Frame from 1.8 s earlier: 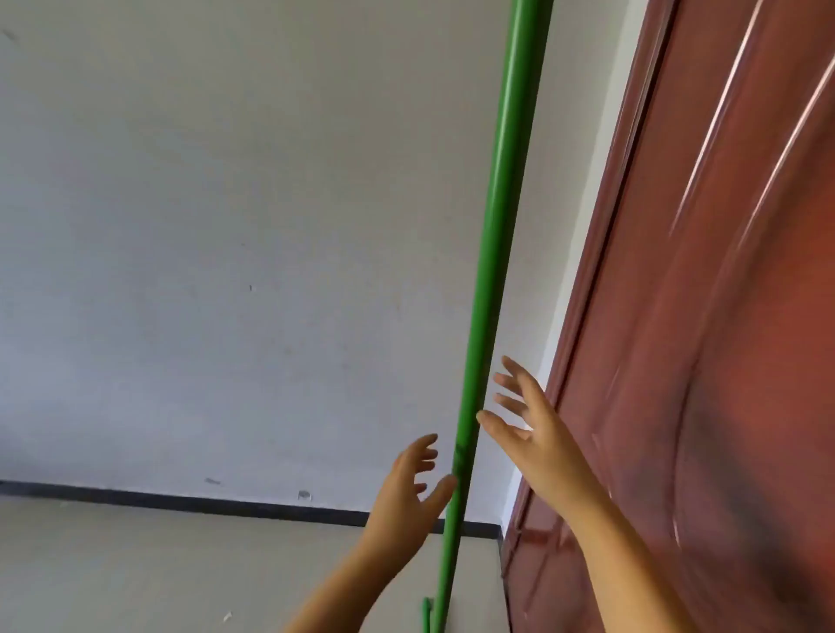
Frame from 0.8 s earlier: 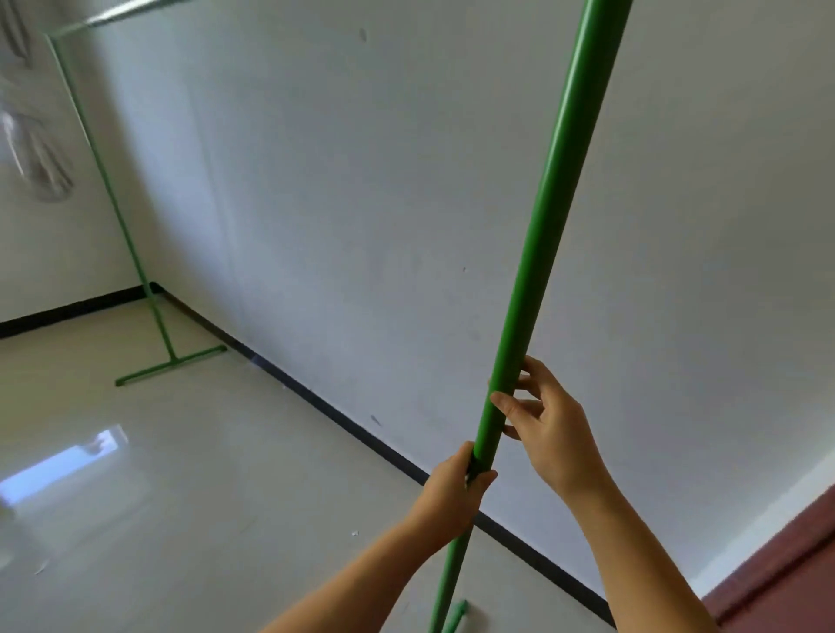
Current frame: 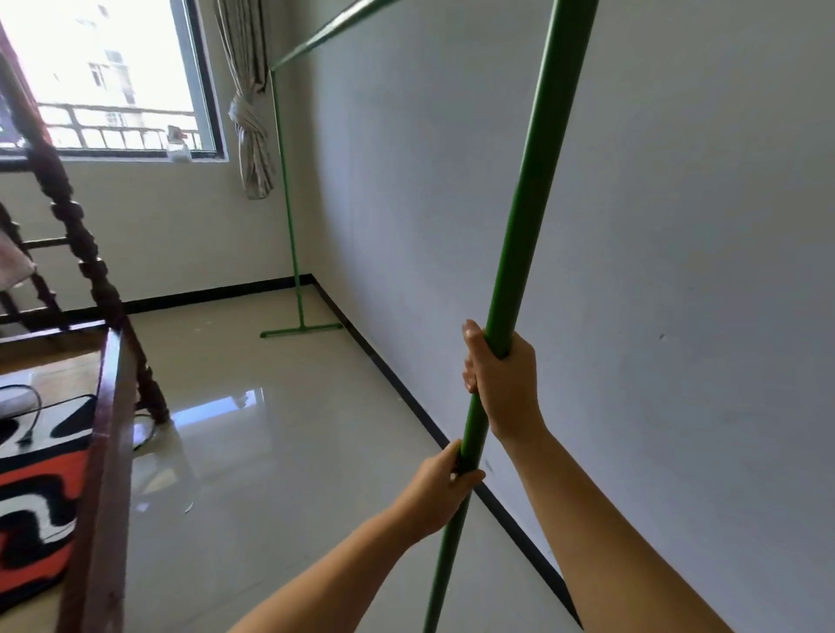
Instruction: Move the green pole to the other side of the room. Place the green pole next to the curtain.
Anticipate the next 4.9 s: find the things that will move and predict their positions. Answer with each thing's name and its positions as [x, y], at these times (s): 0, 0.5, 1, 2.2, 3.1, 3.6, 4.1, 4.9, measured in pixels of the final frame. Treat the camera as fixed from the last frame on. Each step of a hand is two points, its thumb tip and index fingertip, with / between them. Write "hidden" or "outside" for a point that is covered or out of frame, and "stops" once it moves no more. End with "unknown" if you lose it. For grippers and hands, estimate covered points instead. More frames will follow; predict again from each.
green pole clothes rack: [505, 307] [456, 252] [417, 234] [426, 205] [403, 182] [401, 189] [246, 208] [246, 208]
left hand: [481, 470]/[480, 455] [458, 372]/[457, 380] [422, 341]/[423, 351] [427, 300]/[424, 299] [405, 268]/[403, 270] [398, 267]/[397, 265] [265, 308]/[261, 296] [175, 348]/[166, 336]
right hand: [462, 325]/[474, 355] [430, 273]/[440, 288] [394, 257]/[406, 265] [413, 213]/[416, 227] [387, 197]/[390, 208] [382, 202]/[393, 197] [336, 310]/[351, 294] [270, 335]/[279, 317]

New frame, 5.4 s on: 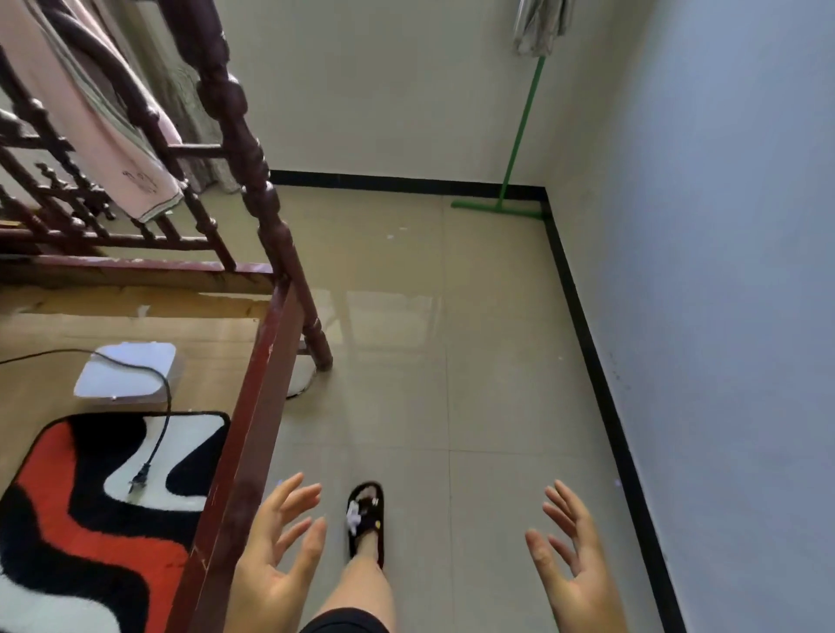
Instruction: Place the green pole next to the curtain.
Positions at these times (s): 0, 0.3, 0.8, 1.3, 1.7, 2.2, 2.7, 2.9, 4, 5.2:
green pole clothes rack: [522, 128] [522, 128] [522, 128] [522, 128] [522, 128] [522, 128] outside outside outside outside
left hand: [334, 517]/[318, 484] [328, 278]/[321, 249] [388, 134]/[387, 119] [431, 49]/[430, 39] [462, 14]/outside outside outside outside outside outside
right hand: [520, 532]/[550, 488] [473, 316]/[496, 288] [485, 171]/[500, 142] [500, 71]/[513, 57] [511, 29]/[522, 12] outside outside outside outside outside

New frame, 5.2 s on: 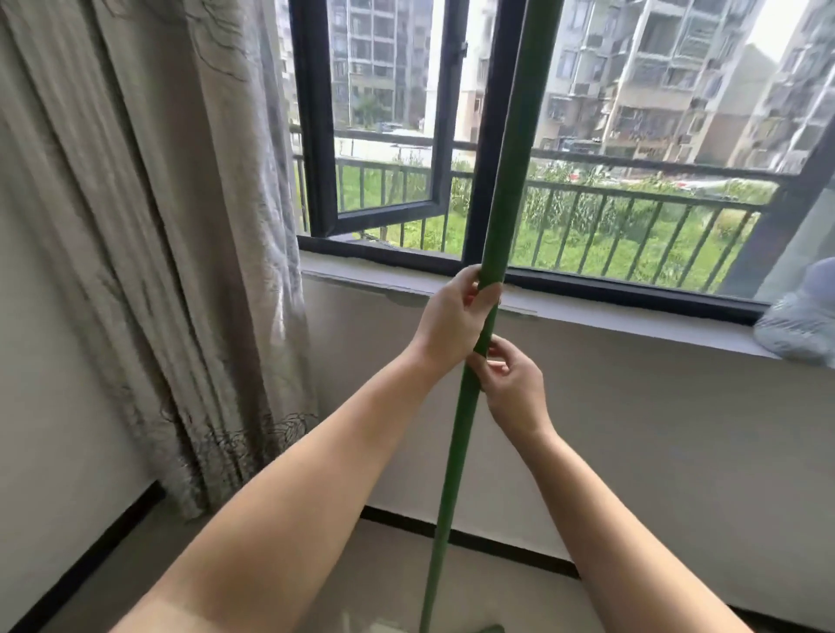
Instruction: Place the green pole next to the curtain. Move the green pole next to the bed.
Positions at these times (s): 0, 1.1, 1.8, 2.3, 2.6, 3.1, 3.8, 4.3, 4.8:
green pole clothes rack: [493, 271] [212, 266] [79, 261] [41, 261] [20, 280] hidden hidden hidden hidden
left hand: [498, 286]/[499, 283] [89, 205]/[96, 210] outside outside outside outside outside outside outside
right hand: [466, 351]/[469, 336] [96, 269]/[99, 256] outside outside outside outside outside unknown

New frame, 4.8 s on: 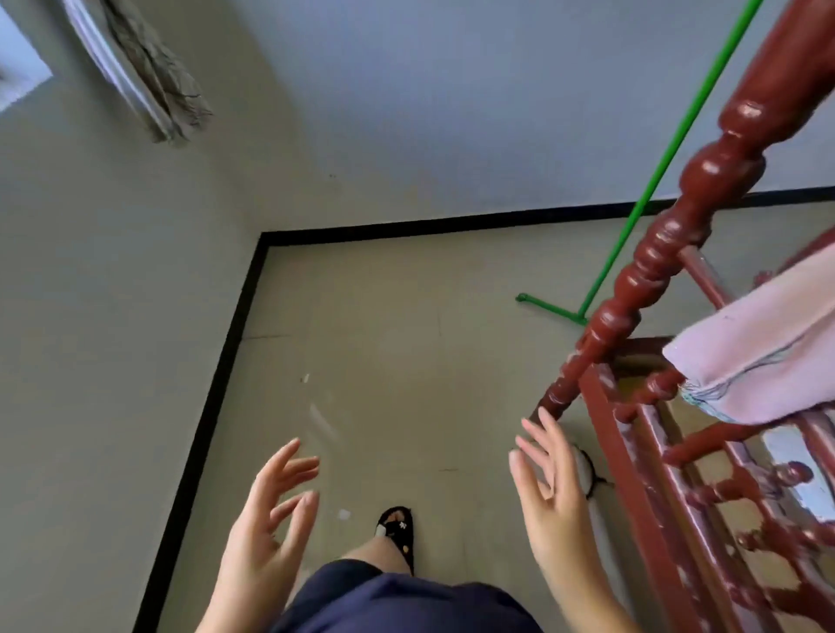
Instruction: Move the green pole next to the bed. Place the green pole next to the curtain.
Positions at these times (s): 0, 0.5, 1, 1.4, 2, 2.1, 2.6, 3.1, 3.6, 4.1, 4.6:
green pole clothes rack: [672, 150] [672, 150] [672, 150] [672, 150] [672, 150] [672, 150] [672, 150] outside [653, 38] outside outside
left hand: [317, 504]/[308, 449] [387, 277]/[392, 242] [433, 165]/[433, 144] [436, 84]/[440, 64] [562, 41]/[572, 26] [589, 32]/[598, 18] [689, 6]/[715, 5] outside outside outside outside
right hand: [511, 457]/[534, 407] [539, 291]/[560, 275] [551, 184]/[565, 168] [520, 101]/[540, 101] [612, 69]/[634, 58] [626, 68]/[648, 56] [663, 34]/[680, 38] [725, 39]/[742, 30] [663, 40]/[670, 29] [508, 26]/[510, 22] [392, 26]/[389, 24]

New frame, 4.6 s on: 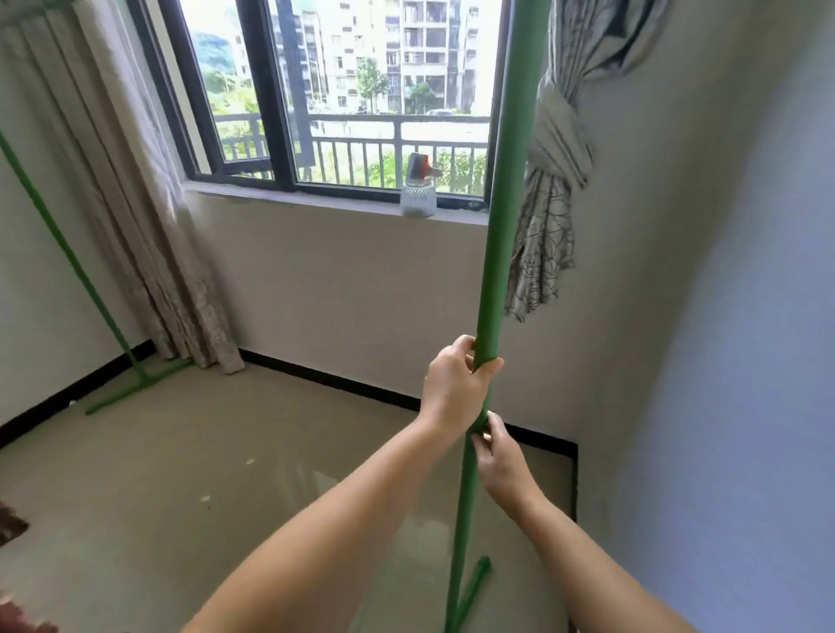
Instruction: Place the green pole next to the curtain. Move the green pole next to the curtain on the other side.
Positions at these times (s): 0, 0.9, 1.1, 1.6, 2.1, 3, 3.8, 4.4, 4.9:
green pole clothes rack: [492, 311] [599, 243] [606, 237] [633, 236] [634, 247] [81, 250] stops
left hand: [499, 357]/[489, 355] [607, 235]/[595, 238] [612, 222]/[601, 224] [638, 221]/[628, 221] [641, 235]/[631, 234] [488, 314]/[483, 299] [205, 484]/[194, 444] [82, 385]/[70, 372] outside
right hand: [471, 436]/[463, 424] [580, 282]/[580, 285] [586, 268]/[586, 269] [607, 269]/[606, 270] [608, 282]/[609, 281] [556, 298]/[565, 273] [318, 415]/[316, 377] [201, 332]/[196, 307] [102, 309]/[92, 283]

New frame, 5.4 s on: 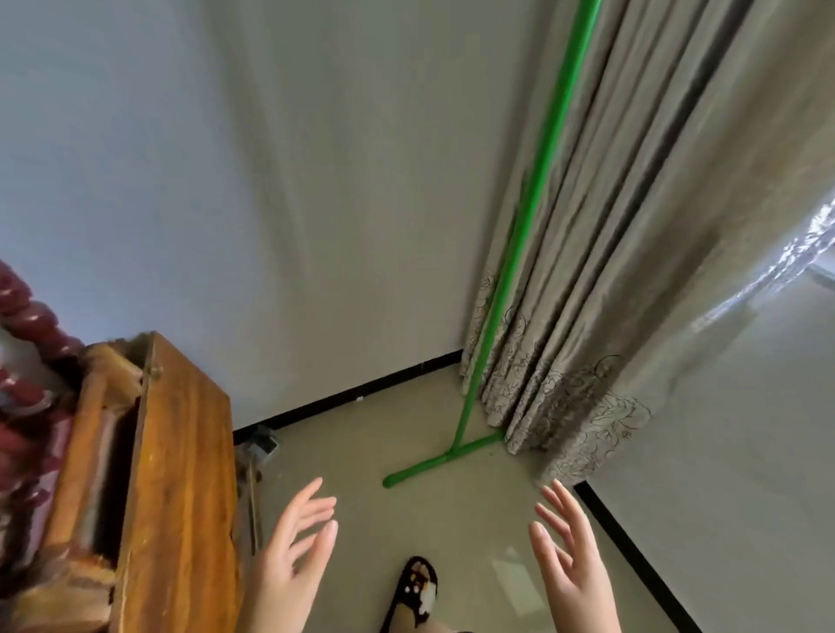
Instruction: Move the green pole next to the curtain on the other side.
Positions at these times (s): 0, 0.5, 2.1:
green pole clothes rack: [522, 232] [522, 232] [627, 120]
left hand: [337, 524]/[334, 486] [456, 262]/[456, 239] [532, 204]/[544, 205]
right hand: [529, 531]/[547, 482] [542, 271]/[562, 239] [520, 113]/[517, 121]

